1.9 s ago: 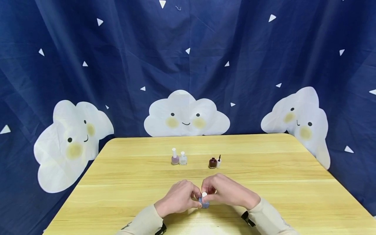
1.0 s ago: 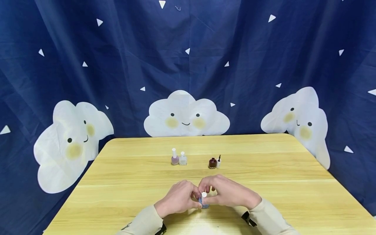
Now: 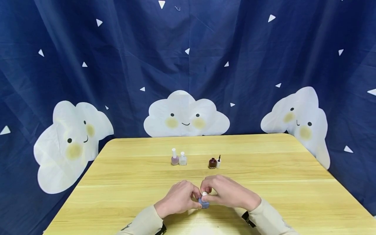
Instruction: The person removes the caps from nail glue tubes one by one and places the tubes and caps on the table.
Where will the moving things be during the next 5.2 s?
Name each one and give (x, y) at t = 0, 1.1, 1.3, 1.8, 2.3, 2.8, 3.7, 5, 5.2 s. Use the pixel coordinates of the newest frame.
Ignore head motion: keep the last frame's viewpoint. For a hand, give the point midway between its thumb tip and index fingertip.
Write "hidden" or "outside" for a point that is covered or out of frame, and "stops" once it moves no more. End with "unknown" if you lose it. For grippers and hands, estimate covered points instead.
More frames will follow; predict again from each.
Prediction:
blue nail polish bottle: (204, 204) (204, 205) (204, 203) (204, 202) (202, 195) (201, 178) (213, 164) (212, 168) (209, 166)
white cap with blue brush: (204, 195) (205, 195) (206, 194) (212, 193) (213, 176) (218, 164) (222, 163) (220, 170) (219, 169)
left hand: (201, 207) (201, 207) (202, 207) (202, 207) (199, 202) (197, 184) (211, 170) (209, 172) (207, 170)
right hand: (201, 200) (203, 201) (204, 199) (215, 195) (216, 181) (216, 167) (221, 168) (220, 175) (222, 175)

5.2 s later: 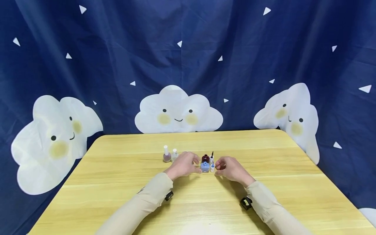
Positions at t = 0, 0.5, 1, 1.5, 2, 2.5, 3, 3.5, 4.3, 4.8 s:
purple nail polish bottle: (167, 158) (167, 158) (167, 157) (167, 159) (174, 171) (187, 183) (188, 189) stops
white cap with purple brush: (166, 149) (166, 149) (166, 148) (165, 151) (173, 163) (186, 175) (186, 180) stops
left hand: (200, 168) (163, 148) (166, 151) (166, 160) (173, 174) (185, 186) (186, 194) (189, 193) stops
right hand: (215, 172) (219, 160) (208, 150) (205, 152) (196, 164) (190, 173) (184, 183) stops

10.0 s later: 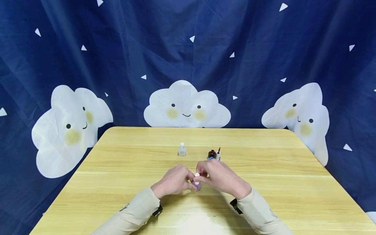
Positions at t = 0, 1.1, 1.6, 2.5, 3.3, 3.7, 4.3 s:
white cap with purple brush: (197, 178) (198, 178) (197, 178) (198, 178) (199, 178) (201, 176) (207, 175)
right hand: (195, 181) (195, 179) (195, 178) (195, 179) (196, 181) (199, 179) (211, 177)

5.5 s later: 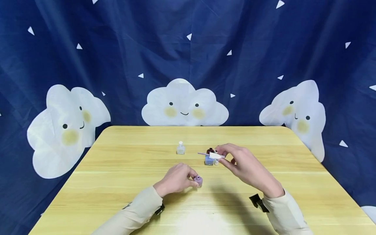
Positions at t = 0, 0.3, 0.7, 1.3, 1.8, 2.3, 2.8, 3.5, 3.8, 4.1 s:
purple nail polish bottle: (198, 181) (202, 178) (206, 173) (208, 168) stops
white cap with purple brush: (214, 156) (221, 154) (222, 156) (223, 162) (220, 165) stops
left hand: (199, 186) (203, 181) (207, 177) (209, 171) (210, 170) (210, 170) (211, 170) (206, 166) (186, 148) (176, 143)
right hand: (217, 158) (221, 155) (219, 159) (220, 167) (219, 170) (219, 172) (218, 172) (221, 173) (224, 170) (226, 168)

